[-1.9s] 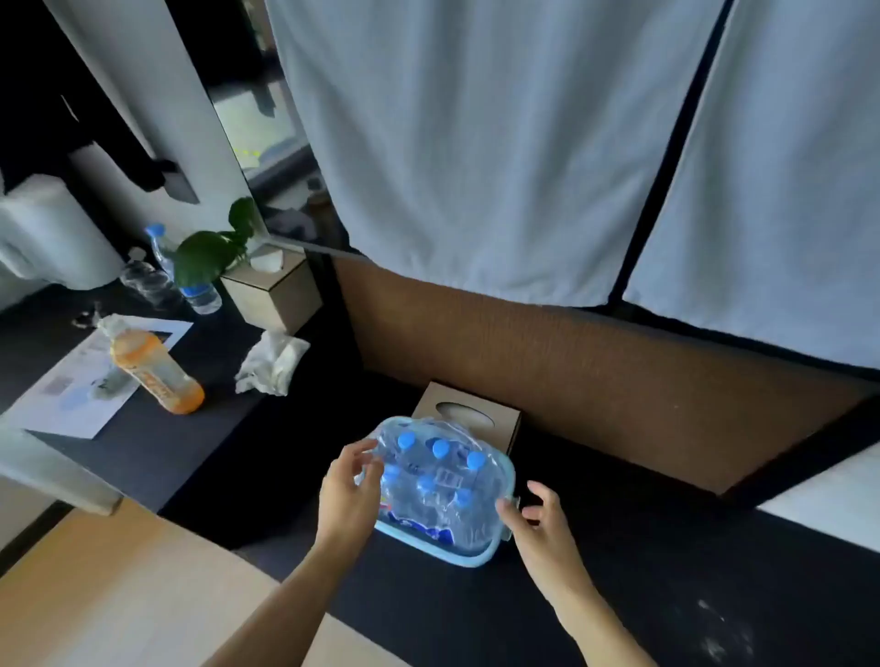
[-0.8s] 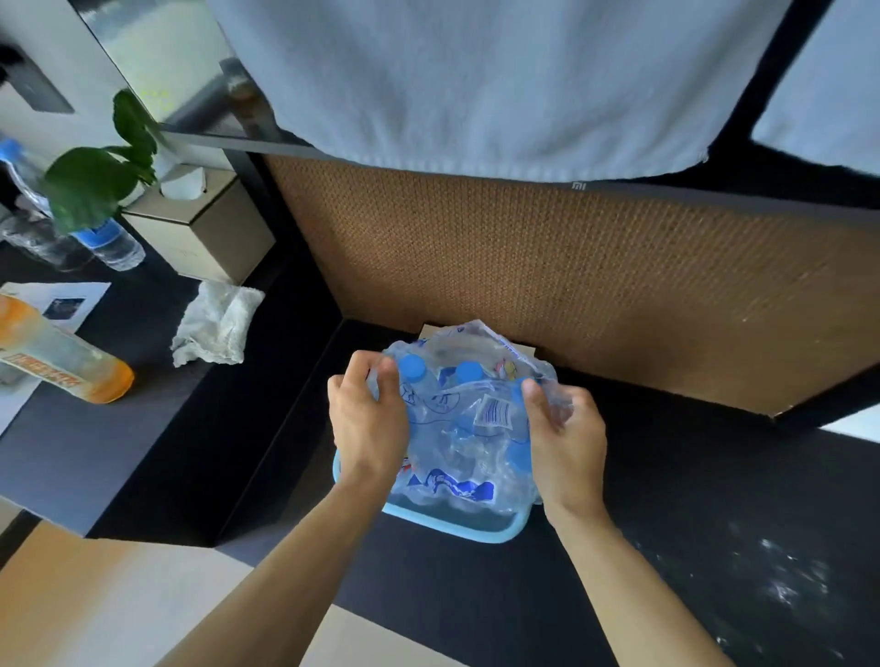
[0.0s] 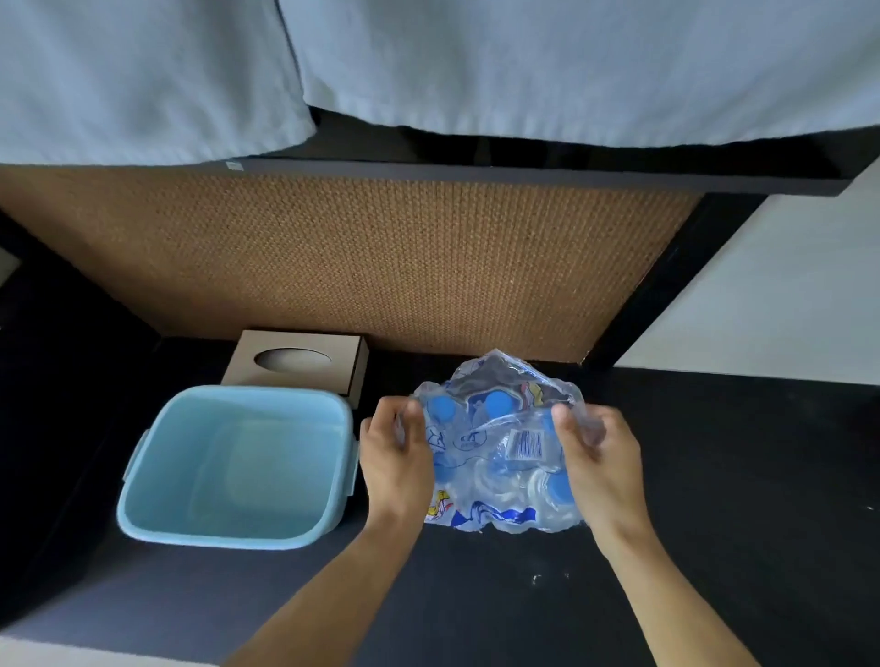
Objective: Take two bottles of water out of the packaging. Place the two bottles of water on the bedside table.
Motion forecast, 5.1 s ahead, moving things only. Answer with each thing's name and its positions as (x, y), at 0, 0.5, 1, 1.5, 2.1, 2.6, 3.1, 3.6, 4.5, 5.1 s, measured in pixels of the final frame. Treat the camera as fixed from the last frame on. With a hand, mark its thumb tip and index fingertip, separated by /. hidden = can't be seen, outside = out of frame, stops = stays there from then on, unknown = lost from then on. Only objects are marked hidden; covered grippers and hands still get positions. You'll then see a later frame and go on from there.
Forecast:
plastic-wrapped pack of water bottles: (495, 444) (521, 450) (515, 464) (540, 467) (540, 467) (540, 467) hidden hidden hidden hidden
water bottle with blue cap: (443, 426) (474, 435) (467, 436) (466, 429) (489, 431) hidden hidden hidden hidden hidden
water bottle with blue cap: (498, 421) (519, 441) (515, 441) (524, 429) (538, 433) hidden hidden hidden hidden hidden
water bottle with blue cap: (553, 429) (571, 442) (568, 447) hidden hidden hidden hidden hidden hidden hidden
left hand: (408, 402)/(422, 419) (442, 420)/(450, 424) (427, 432)/(428, 431) (472, 415)/(473, 396) (487, 426)/(487, 395) unknown
right hand: (558, 405)/(566, 413) (582, 426)/(580, 424) (583, 443)/(594, 427) (512, 407)/(517, 391) (522, 411)/(540, 396) unknown

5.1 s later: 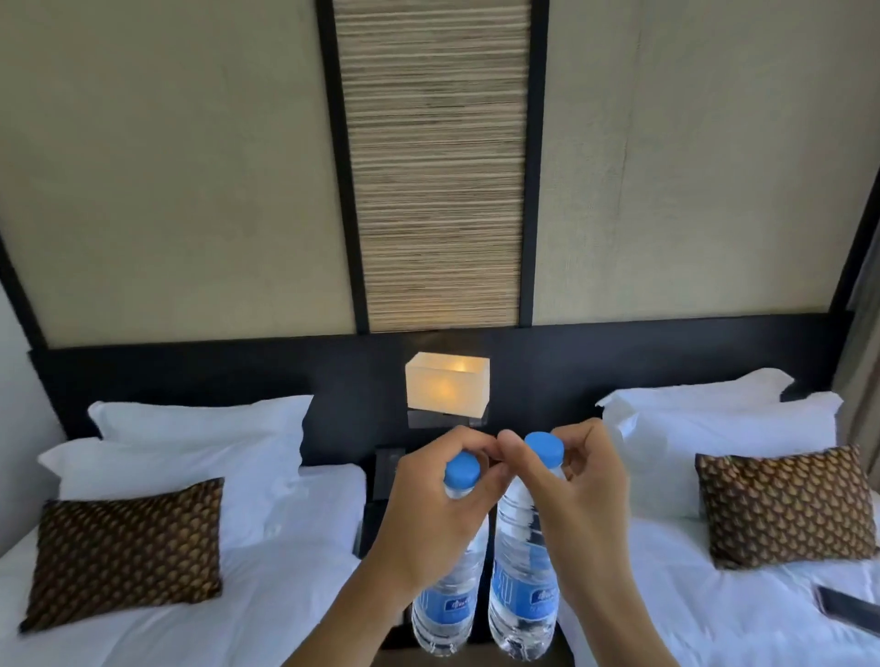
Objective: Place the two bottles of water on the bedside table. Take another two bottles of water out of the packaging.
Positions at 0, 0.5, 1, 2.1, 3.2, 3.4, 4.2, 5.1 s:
water bottle with blue cap: (450, 564) (477, 374) (508, 427) (493, 456) (494, 456) (494, 456) (494, 456) (503, 434)
water bottle with blue cap: (527, 554) (493, 359) (516, 419) (504, 457) (504, 458) (505, 458) (505, 458) (511, 429)
left hand: (516, 463)/(511, 455) (501, 357)/(499, 355) (519, 417)/(519, 417) (499, 435)/(493, 430) (498, 446)/(496, 436) (500, 445)/(495, 434) (502, 446)/(493, 434) (535, 427)/(534, 421)
right hand: (505, 435)/(542, 449) (497, 352)/(511, 358) (515, 414)/(525, 416) (502, 435)/(506, 435) (505, 442)/(506, 440) (508, 441)/(508, 433) (508, 441)/(510, 434) (541, 418)/(540, 417)

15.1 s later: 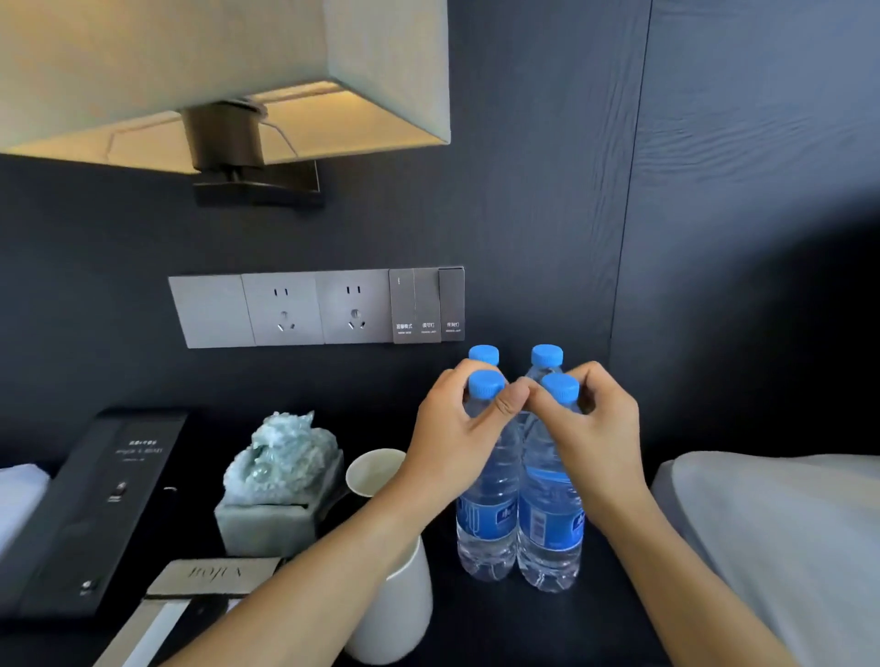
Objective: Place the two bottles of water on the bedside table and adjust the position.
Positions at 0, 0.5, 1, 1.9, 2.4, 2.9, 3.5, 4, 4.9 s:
left hand: (526, 377)/(509, 392) (518, 399)/(489, 375) (513, 398)/(490, 373) (511, 399)/(490, 402) (522, 398)/(473, 402) (520, 395)/(465, 407) (519, 398)/(464, 401) (520, 401)/(466, 402) (514, 438)/(453, 379)
right hand: (524, 382)/(555, 401) (533, 392)/(574, 381) (559, 398)/(550, 386) (561, 411)/(551, 386) (553, 410)/(554, 380) (544, 416)/(548, 376) (538, 427)/(541, 376) (544, 434)/(547, 382) (542, 424)/(558, 374)

